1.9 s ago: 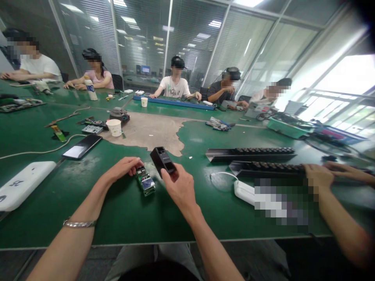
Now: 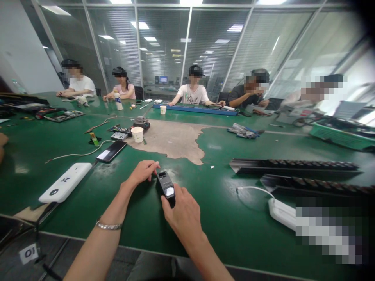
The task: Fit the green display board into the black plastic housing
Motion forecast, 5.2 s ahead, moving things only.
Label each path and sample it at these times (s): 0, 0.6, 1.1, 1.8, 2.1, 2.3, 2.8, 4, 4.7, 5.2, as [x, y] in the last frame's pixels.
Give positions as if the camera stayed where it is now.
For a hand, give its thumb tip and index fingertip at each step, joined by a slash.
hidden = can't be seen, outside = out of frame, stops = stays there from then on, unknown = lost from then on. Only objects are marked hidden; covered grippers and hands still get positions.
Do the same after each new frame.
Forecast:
black plastic housing: [166, 187] [179, 174] [194, 182] [177, 177] [170, 179] [167, 179] [166, 184] [171, 179] [187, 172] [188, 174]
green display board: [168, 190] [165, 188] [166, 188] [166, 189] [162, 191] [164, 191] [166, 189] [171, 182] stops
left hand: [159, 163]/[160, 170] [162, 165]/[163, 171] [162, 168]/[169, 172] [160, 167]/[166, 171] [160, 167]/[164, 172] [160, 168]/[165, 171] [161, 166]/[164, 167] [162, 169]/[166, 167] [162, 168]/[164, 169] [163, 171]/[166, 170]
right hand: [167, 196]/[172, 187] [180, 183]/[183, 178] [195, 189]/[200, 182] [182, 187]/[182, 181] [170, 188]/[173, 183] [167, 191]/[171, 186] [165, 198]/[171, 185] [169, 190]/[174, 179] [193, 178]/[196, 174] [193, 178]/[196, 178]

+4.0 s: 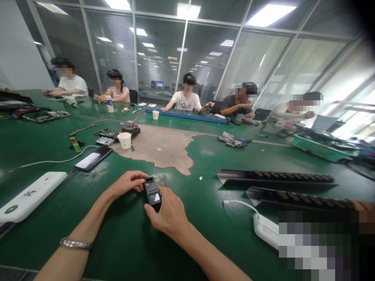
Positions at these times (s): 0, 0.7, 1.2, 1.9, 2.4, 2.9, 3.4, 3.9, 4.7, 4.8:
black plastic housing: [153, 193] [171, 184] [172, 186] [153, 188] [152, 192] [148, 191] [146, 192] [166, 193] [157, 189] [152, 189]
green display board: [154, 196] [152, 196] [152, 196] [148, 201] [153, 196] [149, 195] [148, 194] [146, 196] [145, 198] [143, 201]
left hand: [145, 181]/[149, 178] [145, 180]/[148, 180] [146, 184]/[150, 181] [145, 185]/[148, 185] [144, 180]/[148, 180] [144, 179]/[146, 179] [144, 178]/[145, 183] [144, 177]/[146, 181] [145, 177]/[145, 183] [144, 173]/[144, 182]
right hand: [149, 206]/[156, 193] [176, 192]/[181, 187] [176, 192]/[180, 191] [153, 196]/[158, 192] [149, 203]/[156, 195] [143, 204]/[154, 183] [142, 203]/[151, 195] [166, 202]/[172, 194] [158, 200]/[162, 192] [150, 199]/[156, 192]

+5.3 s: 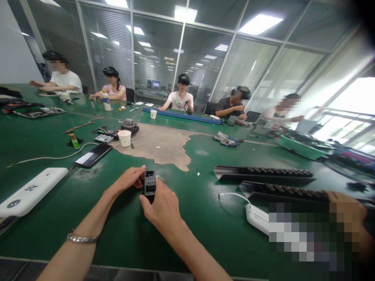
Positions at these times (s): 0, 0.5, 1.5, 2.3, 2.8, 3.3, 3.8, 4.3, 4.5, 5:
black plastic housing: [150, 186] [150, 188] [180, 189] [152, 182] [148, 189] [148, 188] [171, 183] [182, 194] [169, 186] [149, 184]
right hand: [144, 196]/[154, 187] [144, 197]/[155, 193] [178, 198]/[187, 187] [149, 191]/[156, 188] [144, 202]/[154, 195] [146, 197]/[153, 194] [171, 189]/[174, 188] [181, 201]/[184, 197] [169, 197]/[171, 191] [146, 195]/[154, 191]

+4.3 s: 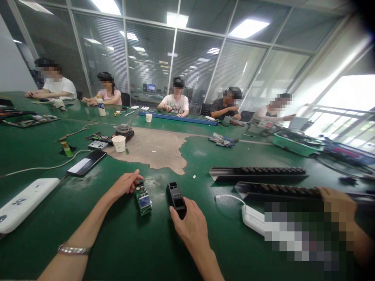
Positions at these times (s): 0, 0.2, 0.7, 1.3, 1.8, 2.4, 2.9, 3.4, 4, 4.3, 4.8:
black plastic housing: [176, 199] [163, 192] [143, 191] [142, 195] [144, 190] [176, 195] [163, 193] [142, 191] [141, 188] [141, 187] [164, 184]
right hand: [176, 207]/[179, 202] [162, 204]/[165, 197] [139, 203]/[148, 198] [140, 210]/[148, 203] [140, 204]/[146, 200] [175, 205]/[180, 199] [164, 206]/[166, 198] [139, 203]/[146, 197] [133, 199]/[148, 190] [137, 194]/[146, 190] [164, 186]/[171, 185]

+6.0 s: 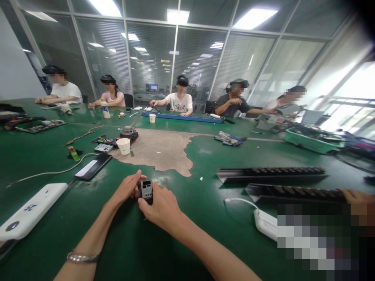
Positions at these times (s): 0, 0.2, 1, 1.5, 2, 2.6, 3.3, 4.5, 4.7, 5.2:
black plastic housing: [146, 190] [147, 192] [151, 191] [151, 196] [149, 192] [176, 201] [154, 197] [149, 198] [149, 199] [152, 191]
right hand: [143, 199]/[152, 191] [142, 200]/[152, 192] [144, 197]/[156, 188] [143, 213]/[160, 198] [147, 204]/[155, 200] [174, 211]/[181, 205] [150, 208]/[157, 201] [145, 211]/[155, 205] [144, 212]/[154, 204] [147, 202]/[155, 197]

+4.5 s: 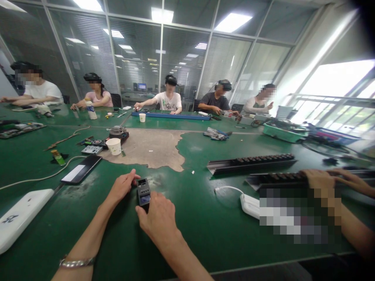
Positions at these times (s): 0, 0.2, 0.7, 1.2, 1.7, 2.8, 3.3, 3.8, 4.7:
black plastic housing: [144, 194] [144, 195] [147, 186] [173, 191] [171, 192] [143, 195] [143, 197] [169, 185] [155, 188]
right hand: [141, 207]/[150, 200] [139, 208]/[149, 199] [142, 197]/[150, 192] [173, 201]/[178, 198] [171, 201]/[174, 197] [140, 207]/[149, 200] [140, 208]/[149, 204] [169, 196]/[174, 196] [154, 201]/[160, 198]

